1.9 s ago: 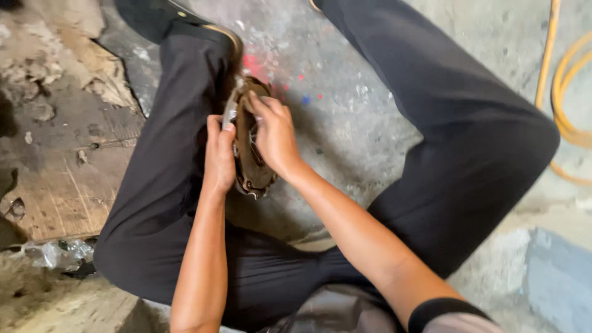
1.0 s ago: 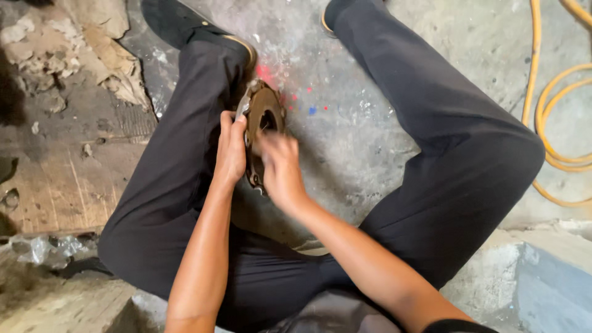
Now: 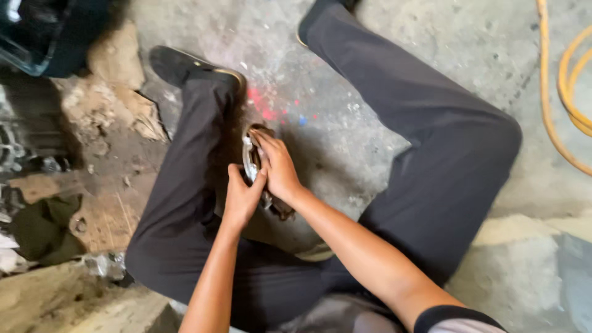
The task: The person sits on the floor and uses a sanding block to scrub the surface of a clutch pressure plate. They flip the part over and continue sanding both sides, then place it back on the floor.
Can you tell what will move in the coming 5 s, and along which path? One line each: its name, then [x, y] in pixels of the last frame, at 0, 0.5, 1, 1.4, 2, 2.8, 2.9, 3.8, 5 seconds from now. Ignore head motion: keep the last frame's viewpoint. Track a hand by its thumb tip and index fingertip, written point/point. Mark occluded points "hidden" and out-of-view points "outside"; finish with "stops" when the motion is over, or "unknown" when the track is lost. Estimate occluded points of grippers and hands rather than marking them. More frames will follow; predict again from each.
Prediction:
rusty round clutch pressure plate: [263, 170] [271, 174] [287, 162] [295, 164] [290, 165] [291, 160] [292, 160] [254, 168] [249, 165]
left hand: [265, 169]/[247, 168] [274, 175]/[252, 163] [291, 176]/[275, 157] [300, 182]/[279, 161] [302, 180]/[277, 161] [296, 183]/[270, 159] [297, 181]/[272, 159] [239, 163]/[229, 144] [211, 155]/[221, 141]
right hand: [263, 143]/[251, 121] [276, 142]/[256, 125] [313, 157]/[287, 148] [320, 158]/[301, 161] [309, 161]/[297, 160] [323, 145]/[302, 145] [325, 144]/[305, 147] [258, 146]/[251, 134] [256, 154]/[240, 134]

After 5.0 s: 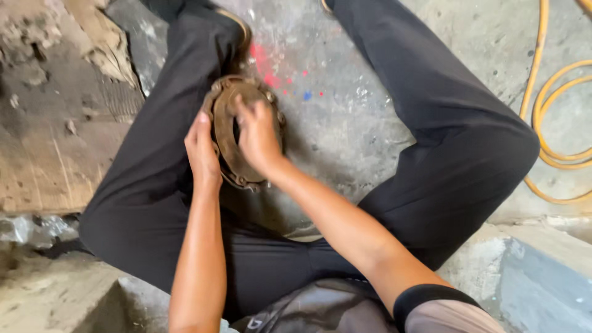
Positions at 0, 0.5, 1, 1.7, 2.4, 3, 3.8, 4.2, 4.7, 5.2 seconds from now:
small piece of sandpaper: hidden hidden [225, 90] [246, 95] [265, 99] hidden hidden [273, 126] hidden hidden
right hand: [249, 122]/[235, 95] [242, 112]/[230, 89] [239, 102]/[231, 81] [246, 113]/[236, 94] [268, 117]/[262, 94] [272, 127]/[268, 103] [279, 144]/[272, 127] [272, 125]/[266, 108] [232, 147]/[214, 124] [252, 163]/[230, 142]

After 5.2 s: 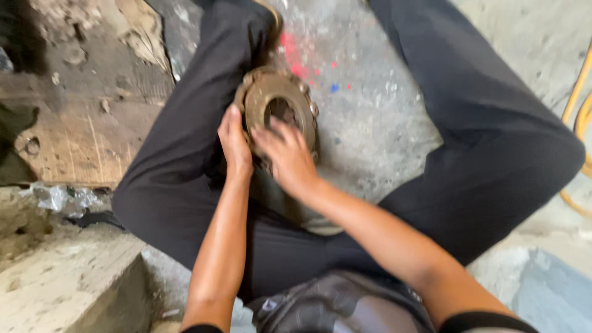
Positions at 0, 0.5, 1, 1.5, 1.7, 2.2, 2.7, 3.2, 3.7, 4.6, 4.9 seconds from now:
small piece of sandpaper: hidden hidden hidden hidden hidden [294, 97] [314, 112] [313, 121] hidden hidden hidden
left hand: [232, 100]/[239, 92] [232, 98]/[243, 89] [241, 97]/[248, 88] [246, 102]/[249, 92] [249, 102]/[254, 93] [249, 103]/[251, 91] [255, 101]/[255, 88] [254, 104]/[255, 90] [250, 102]/[253, 89] [257, 112]/[249, 93] [256, 112]/[246, 97]
right hand: [275, 152]/[255, 130] [270, 129]/[257, 107] [274, 132]/[259, 107] [284, 102]/[280, 79] [290, 103]/[279, 79] [294, 115]/[287, 92] [319, 126]/[311, 101] [313, 126]/[309, 103] [311, 119]/[307, 97] [294, 127]/[288, 104] [292, 126]/[284, 107]

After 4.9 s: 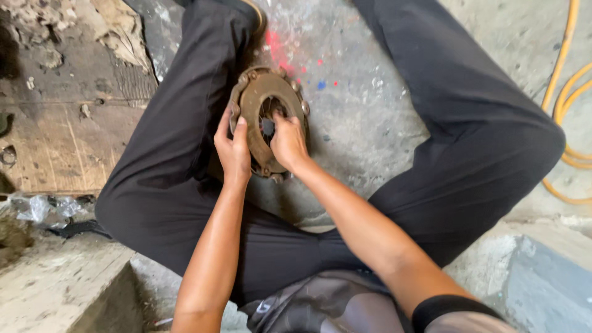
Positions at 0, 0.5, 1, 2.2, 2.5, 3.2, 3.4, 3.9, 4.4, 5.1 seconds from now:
rusty round clutch pressure plate: [268, 123] [264, 121] [303, 104] [299, 110] stops
left hand: [242, 111]/[232, 95] [229, 106]/[223, 93] [263, 82]/[266, 72] [281, 133]/[253, 80] [281, 133]/[253, 80] [280, 133]/[251, 77] [279, 132]/[250, 79] [276, 134]/[249, 80] [278, 133]/[247, 76] [273, 126]/[249, 73]
right hand: [280, 124]/[272, 106] [264, 122]/[251, 103] [300, 122]/[278, 100] [290, 130]/[278, 106] [289, 127]/[275, 102] [293, 118]/[271, 98] [292, 115]/[269, 95] [287, 119]/[264, 95] [295, 119]/[275, 97] [291, 118]/[273, 97]

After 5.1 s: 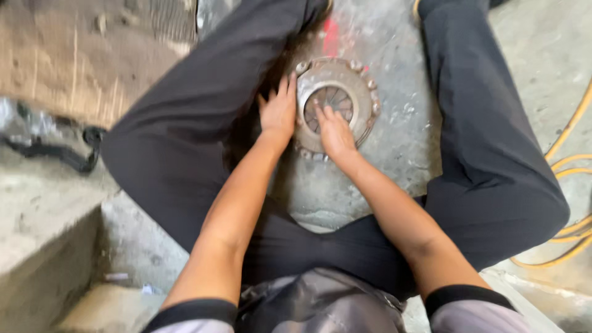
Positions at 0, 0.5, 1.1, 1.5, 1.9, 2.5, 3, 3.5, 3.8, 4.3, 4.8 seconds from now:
right hand: [319, 113]/[308, 86] [318, 116]/[306, 92] [319, 116]/[312, 96] [319, 112]/[310, 86] [318, 111]/[309, 85] [315, 112]/[309, 86] [320, 112]/[306, 89] [317, 109]/[304, 84] [315, 110]/[300, 83] [320, 115]/[302, 92] [322, 118]/[302, 97]

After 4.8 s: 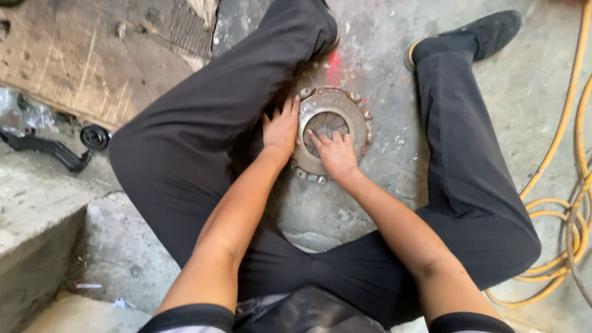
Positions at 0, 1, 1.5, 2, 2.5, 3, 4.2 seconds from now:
right hand: [319, 143]/[302, 122] [323, 129]/[319, 103] [323, 130]/[320, 105] [325, 131]/[321, 106] [324, 132]/[318, 107] [322, 131]/[314, 104] [315, 140]/[304, 117]

